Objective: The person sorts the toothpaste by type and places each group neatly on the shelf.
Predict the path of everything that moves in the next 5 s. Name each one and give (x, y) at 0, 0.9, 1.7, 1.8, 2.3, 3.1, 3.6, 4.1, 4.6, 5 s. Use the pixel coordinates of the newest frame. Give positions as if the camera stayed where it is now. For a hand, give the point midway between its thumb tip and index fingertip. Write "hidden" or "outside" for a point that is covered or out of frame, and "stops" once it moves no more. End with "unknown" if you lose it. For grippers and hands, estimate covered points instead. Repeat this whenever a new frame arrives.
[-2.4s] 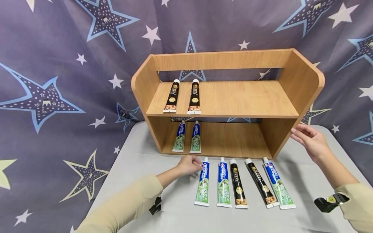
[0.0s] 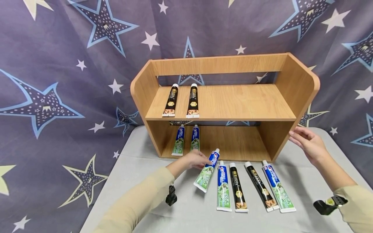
blue and green toothpaste tube: (207, 171) (212, 145) (210, 141) stops
left hand: (206, 163) (205, 137) (207, 139) (207, 139) (203, 139) (178, 144) (157, 142) (145, 134) (145, 128) (144, 124)
right hand: (286, 132) (285, 132) (286, 132) (286, 132) (286, 132) (294, 139) (288, 153) (264, 164) (239, 171) (226, 176)

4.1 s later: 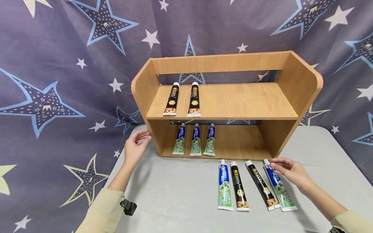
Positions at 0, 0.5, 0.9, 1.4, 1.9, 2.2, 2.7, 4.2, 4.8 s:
blue and green toothpaste tube: (224, 186) (224, 186) (224, 186) (221, 186) (218, 187) (216, 188) (213, 189) (223, 152) (223, 144)
left hand: (146, 133) (145, 127) stops
right hand: (265, 163) (240, 170) (227, 175) (220, 179) (214, 180) (212, 184) (210, 185) (221, 149) (219, 142)

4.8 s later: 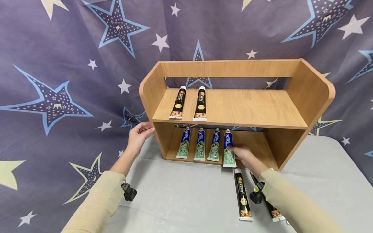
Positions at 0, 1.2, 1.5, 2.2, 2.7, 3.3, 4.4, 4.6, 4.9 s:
black toothpaste tube: (242, 195) (242, 195) (242, 195) (242, 195) (239, 195) (239, 195) (238, 195) (237, 193) (234, 189)
right hand: (224, 148) (230, 148) (234, 158) (238, 181) (236, 185) (235, 185) (234, 186) (232, 184) (229, 180)

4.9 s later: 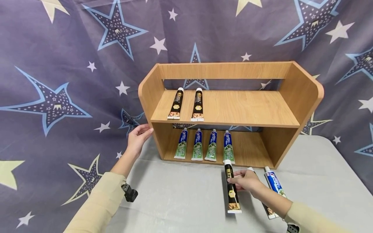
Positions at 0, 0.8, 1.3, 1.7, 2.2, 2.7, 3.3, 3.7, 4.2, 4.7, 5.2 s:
black toothpaste tube: (231, 187) (231, 165) (231, 134) (224, 112) (219, 105) stops
right hand: (226, 179) (224, 154) (224, 124) (220, 105) (217, 98) (214, 99) (221, 104) (235, 117) (246, 144) (251, 170) (252, 180)

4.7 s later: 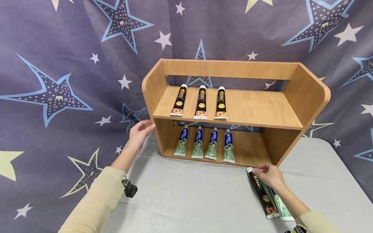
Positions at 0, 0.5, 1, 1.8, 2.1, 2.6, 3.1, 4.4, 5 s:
black toothpaste tube: (262, 193) (261, 193) (259, 194) (258, 185) (257, 179) (255, 169) (255, 157) (245, 107) (241, 104)
right hand: (251, 170) (252, 180) (249, 182) (250, 175) (250, 168) (246, 157) (246, 143) (242, 97) (241, 96)

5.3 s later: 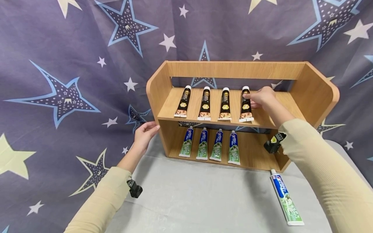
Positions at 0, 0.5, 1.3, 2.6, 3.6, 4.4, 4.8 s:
right hand: (246, 96) (247, 95) (263, 109) (277, 184) (280, 188) (275, 191) (273, 187)

